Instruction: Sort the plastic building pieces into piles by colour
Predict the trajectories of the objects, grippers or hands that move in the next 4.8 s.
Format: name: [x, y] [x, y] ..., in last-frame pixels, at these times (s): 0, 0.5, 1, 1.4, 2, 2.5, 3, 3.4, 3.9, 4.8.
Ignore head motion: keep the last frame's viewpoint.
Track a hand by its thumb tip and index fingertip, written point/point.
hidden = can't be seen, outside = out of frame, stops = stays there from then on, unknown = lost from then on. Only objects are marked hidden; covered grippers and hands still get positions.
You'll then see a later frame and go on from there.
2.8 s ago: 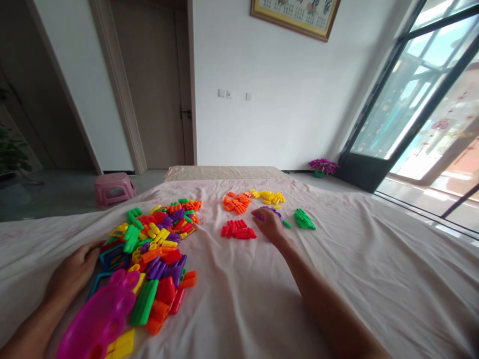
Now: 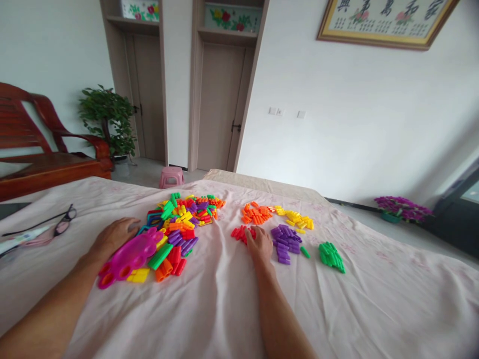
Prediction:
red tube block: [187, 234] [187, 234] [187, 234] [187, 234] [187, 234] [187, 234] [188, 233] [237, 216] [246, 225] [238, 247]
left hand: [140, 226]/[140, 221] [139, 225]/[138, 221] [140, 224]/[139, 222] [140, 223]/[139, 222] [140, 223]/[137, 222] [141, 226]/[142, 223] [139, 216]/[143, 214] [151, 209]/[155, 209] [150, 212]/[154, 211] [153, 213]/[157, 213]
right hand: [248, 230]/[251, 228] [256, 227]/[252, 227] [261, 226]/[255, 227] [263, 227]/[257, 225] [264, 227]/[258, 225] [242, 227]/[239, 225] [191, 231]/[193, 232] [235, 220]/[236, 218] [247, 226]/[246, 223] [206, 220]/[203, 216]

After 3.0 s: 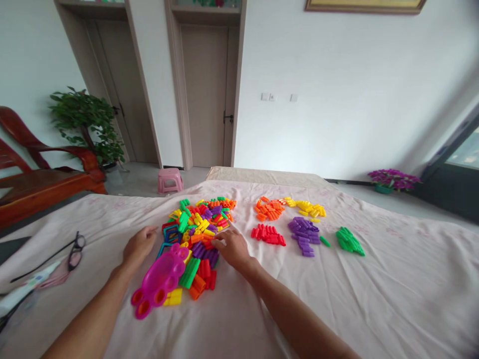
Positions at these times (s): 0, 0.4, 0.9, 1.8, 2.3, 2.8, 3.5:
red tube block: [210, 243] [258, 219] [266, 226] [268, 253] stops
small red building piece: hidden hidden hidden [224, 215] [258, 220] [259, 231] hidden
left hand: [154, 233]/[157, 229] [165, 223]/[168, 222] [165, 226]/[167, 224] [168, 228]/[171, 226] stops
right hand: [214, 242]/[216, 241] [256, 223]/[256, 220] [266, 226]/[264, 222] [224, 226]/[220, 222] [258, 225]/[255, 221] [254, 229]/[252, 230] [208, 241]/[208, 232]

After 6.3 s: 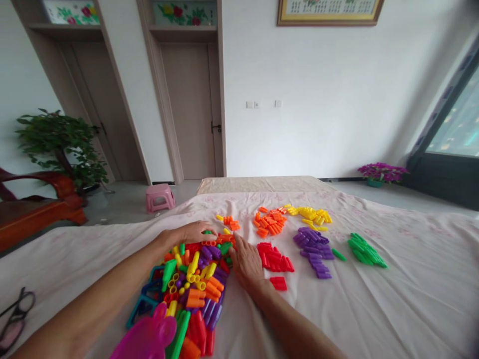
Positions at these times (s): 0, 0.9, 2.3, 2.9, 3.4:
magenta plastic tray: [146, 337] [184, 286] [120, 278] [90, 308] [90, 308]
left hand: [215, 239]/[219, 238] [191, 306]/[197, 261] [123, 255]/[126, 256] [153, 256]/[157, 247] [166, 250]/[171, 240]
right hand: [232, 249]/[233, 234] [223, 259]/[220, 244] [228, 258]/[220, 250] [206, 290]/[202, 266] [204, 297]/[202, 283]

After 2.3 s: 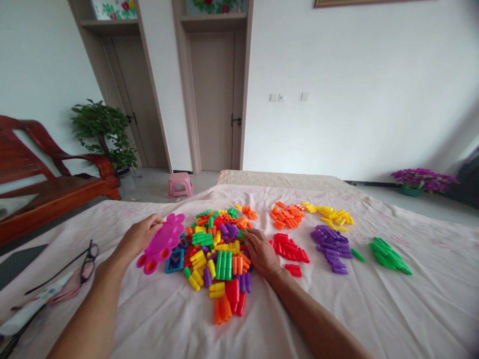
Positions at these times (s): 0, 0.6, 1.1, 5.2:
magenta plastic tray: [162, 242] [147, 259] stops
left hand: [163, 226]/[164, 228] [183, 232]/[185, 225] [194, 228]/[197, 220] unknown
right hand: [248, 241]/[241, 234] [231, 262]/[228, 244] [229, 268]/[227, 257] unknown

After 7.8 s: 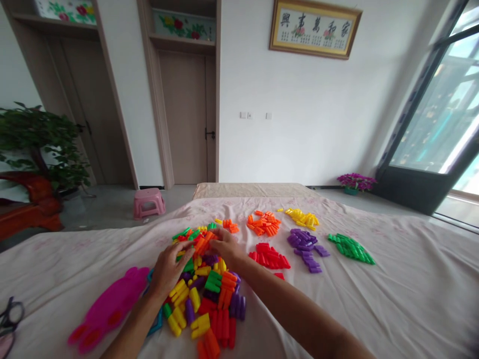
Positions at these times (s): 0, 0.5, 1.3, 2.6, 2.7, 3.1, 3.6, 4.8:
orange building piece: [204, 241] [218, 226] [241, 220] hidden hidden hidden hidden hidden
orange building piece: [234, 228] [234, 228] [234, 228] [234, 230] [238, 227] [256, 213] hidden hidden
left hand: [191, 250]/[192, 245] [190, 250]/[189, 250] [161, 246]/[162, 241] [160, 252]/[161, 257] stops
right hand: [207, 240]/[209, 234] [214, 228]/[215, 225] [240, 224]/[241, 217] [232, 235]/[233, 228] [236, 231]/[237, 223] [257, 214]/[255, 208] [226, 227]/[223, 223] [236, 240]/[234, 239]

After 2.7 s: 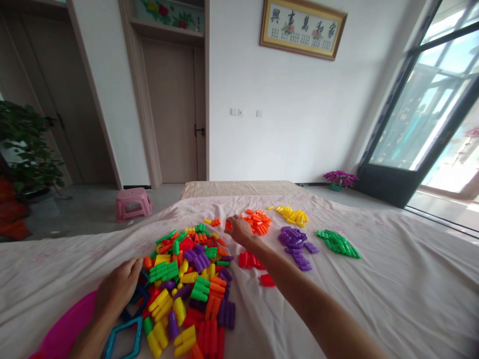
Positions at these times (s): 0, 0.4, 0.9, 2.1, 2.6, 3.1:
orange building piece: [228, 226] [247, 211] hidden hidden hidden hidden
small orange building piece: hidden hidden hidden [224, 236] [255, 212] hidden
right hand: [226, 231]/[228, 223] [248, 213]/[245, 206] [216, 227]/[213, 223] [226, 240]/[224, 239] [255, 216]/[253, 208] [246, 226]/[241, 221]

